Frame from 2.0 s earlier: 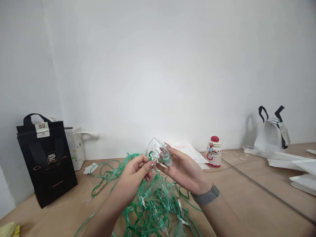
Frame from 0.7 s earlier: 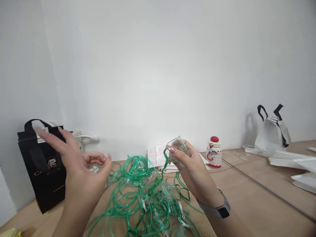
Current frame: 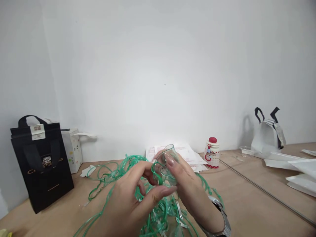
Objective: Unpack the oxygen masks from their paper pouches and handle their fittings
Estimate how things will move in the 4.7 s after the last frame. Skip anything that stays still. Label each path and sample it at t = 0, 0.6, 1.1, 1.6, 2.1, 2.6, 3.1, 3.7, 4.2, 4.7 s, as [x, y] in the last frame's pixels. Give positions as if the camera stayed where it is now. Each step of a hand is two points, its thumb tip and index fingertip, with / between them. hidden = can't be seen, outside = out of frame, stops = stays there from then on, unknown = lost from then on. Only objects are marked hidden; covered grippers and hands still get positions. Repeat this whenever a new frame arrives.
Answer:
clear oxygen mask: [166, 165] [165, 165] [181, 145] [166, 188] hidden hidden hidden hidden hidden hidden
green elastic strap: [157, 176] [152, 171] [162, 182] hidden hidden hidden hidden hidden hidden hidden
clear oxygen mask: hidden hidden hidden hidden hidden [109, 177] [128, 135] [178, 153] [159, 174] [168, 164]
green elastic strap: hidden hidden hidden hidden hidden hidden [119, 145] [194, 174] [176, 184] [189, 181]
green oxygen tubing: hidden hidden hidden hidden hidden hidden [130, 162] [160, 184] [156, 198] [167, 200]
left hand: [167, 182]/[160, 178] [151, 177]/[147, 197] [160, 183]/[149, 216] [128, 166]/[123, 175] [111, 151]/[106, 161] [99, 148]/[96, 159] [102, 148]/[100, 159] [149, 159]/[150, 172] [151, 157]/[148, 176] [151, 161]/[147, 182]
right hand: [165, 154]/[157, 161] [162, 157]/[156, 163] [183, 137]/[181, 147] [154, 166]/[154, 160] [122, 176]/[122, 173] [108, 179]/[109, 173] [130, 129]/[128, 132] [173, 149]/[172, 156] [155, 167]/[160, 168] [167, 156]/[167, 162]

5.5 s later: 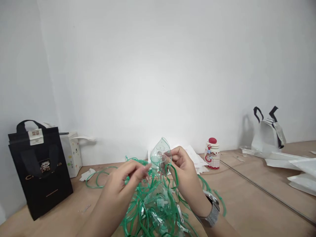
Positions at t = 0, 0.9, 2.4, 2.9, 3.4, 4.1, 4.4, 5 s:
clear oxygen mask: [161, 155] [158, 159] [165, 156] [157, 162] [159, 162] [164, 159] [166, 159] [161, 162]
green elastic strap: [170, 181] [165, 187] [162, 177] [154, 184] [151, 173] [150, 176] [151, 177] [146, 187]
left hand: [148, 166]/[148, 180] [167, 174]/[165, 189] [161, 176]/[158, 184] [156, 174]/[154, 190] [145, 176]/[143, 189] [142, 185]/[134, 196] [143, 187]/[133, 196] [137, 190]/[132, 203]
right hand: [163, 152]/[167, 156] [156, 158]/[158, 165] [163, 151]/[167, 159] [156, 156]/[161, 167] [158, 154]/[162, 163] [164, 151]/[166, 159] [165, 150]/[167, 158] [162, 155]/[167, 163]

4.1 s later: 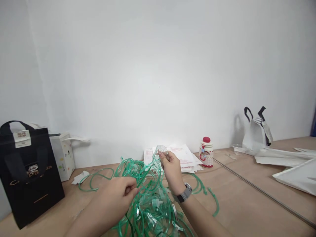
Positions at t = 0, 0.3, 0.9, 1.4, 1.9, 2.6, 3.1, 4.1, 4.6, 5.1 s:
clear oxygen mask: [159, 159] [160, 159] [156, 162] [175, 149] [160, 157] [160, 157] [156, 155] [167, 163] [189, 146] [176, 194]
green elastic strap: [144, 176] [145, 177] [140, 187] hidden hidden hidden hidden hidden hidden hidden
green oxygen tubing: hidden hidden hidden [166, 191] [157, 197] [151, 186] [150, 184] [159, 180] [145, 172] [125, 170]
left hand: [136, 186]/[127, 198] [137, 188]/[127, 198] [131, 191]/[125, 205] [143, 183]/[139, 198] [162, 175]/[157, 191] [152, 163]/[151, 178] [156, 168]/[154, 176] [162, 172]/[157, 189] [142, 164]/[147, 165] [124, 162]/[126, 167]
right hand: [159, 150]/[161, 159] [160, 150]/[161, 158] [157, 155]/[162, 163] [167, 148]/[166, 150] [158, 152]/[157, 166] [161, 150]/[157, 159] [166, 144]/[160, 154] [167, 147]/[169, 162] [191, 136]/[194, 147] [173, 181]/[179, 188]

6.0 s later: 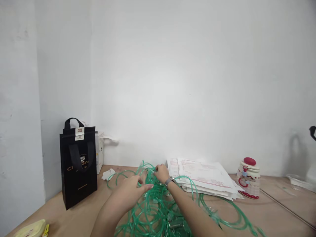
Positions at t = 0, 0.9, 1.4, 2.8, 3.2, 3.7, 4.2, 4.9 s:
clear oxygen mask with green strap: hidden [204, 181] [193, 184] [171, 177] [170, 181] [172, 179] [159, 181] [180, 182]
coiled green oxygen tubing: [152, 179] [192, 180] [187, 200] [182, 212] [180, 212] [182, 209] [180, 208] [199, 215]
left hand: [151, 182]/[146, 189] [176, 161]/[179, 168] [169, 166]/[190, 176] [173, 168]/[171, 172] [171, 170]/[167, 174] [172, 167]/[169, 171] [142, 163]/[145, 167] [192, 186]/[185, 184]
right hand: [153, 169]/[155, 167] [212, 170]/[212, 166] [199, 173]/[197, 169] [178, 189]/[179, 205] [173, 192]/[178, 208] [174, 188]/[176, 202] [175, 202]/[177, 226] [199, 170]/[191, 167]

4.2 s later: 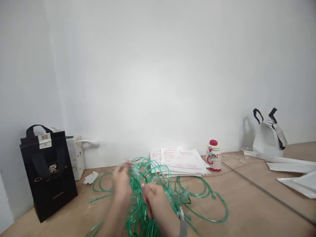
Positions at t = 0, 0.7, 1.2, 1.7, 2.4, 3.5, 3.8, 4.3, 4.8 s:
clear oxygen mask with green strap: [133, 172] [146, 168] [156, 169] [168, 160] [164, 165] [159, 172] [161, 176] [159, 177] [170, 183]
coiled green oxygen tubing: [146, 190] [158, 191] hidden hidden hidden hidden hidden hidden hidden
left hand: [116, 159]/[120, 162] [154, 169]/[150, 169] [156, 174]/[149, 163] [158, 178]/[161, 162] [162, 176]/[157, 179] [163, 179]/[163, 171] [165, 178]/[164, 181] [164, 178]/[160, 182] [170, 180]/[164, 186]
right hand: [139, 185]/[144, 205] [162, 155]/[160, 155] [156, 161]/[153, 169] [171, 150]/[170, 161] [167, 155]/[161, 164] [159, 168]/[157, 168] [163, 167]/[162, 176] [160, 164]/[166, 179] [171, 150]/[170, 164]

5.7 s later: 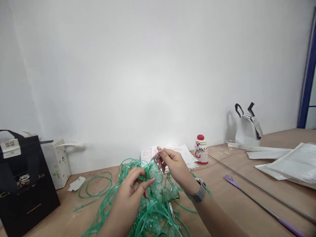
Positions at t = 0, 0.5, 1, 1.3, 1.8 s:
clear oxygen mask with green strap: [155, 176] [136, 165] [142, 165] [142, 168] [151, 199]
left hand: [153, 177]/[148, 182] [136, 164]/[129, 166] [142, 165]/[137, 170] [124, 159]/[133, 168] [149, 199]/[143, 210]
right hand: [157, 148]/[153, 160] [157, 159]/[159, 165] [143, 171]/[138, 155] [144, 168]/[138, 157] [153, 214]/[147, 189]

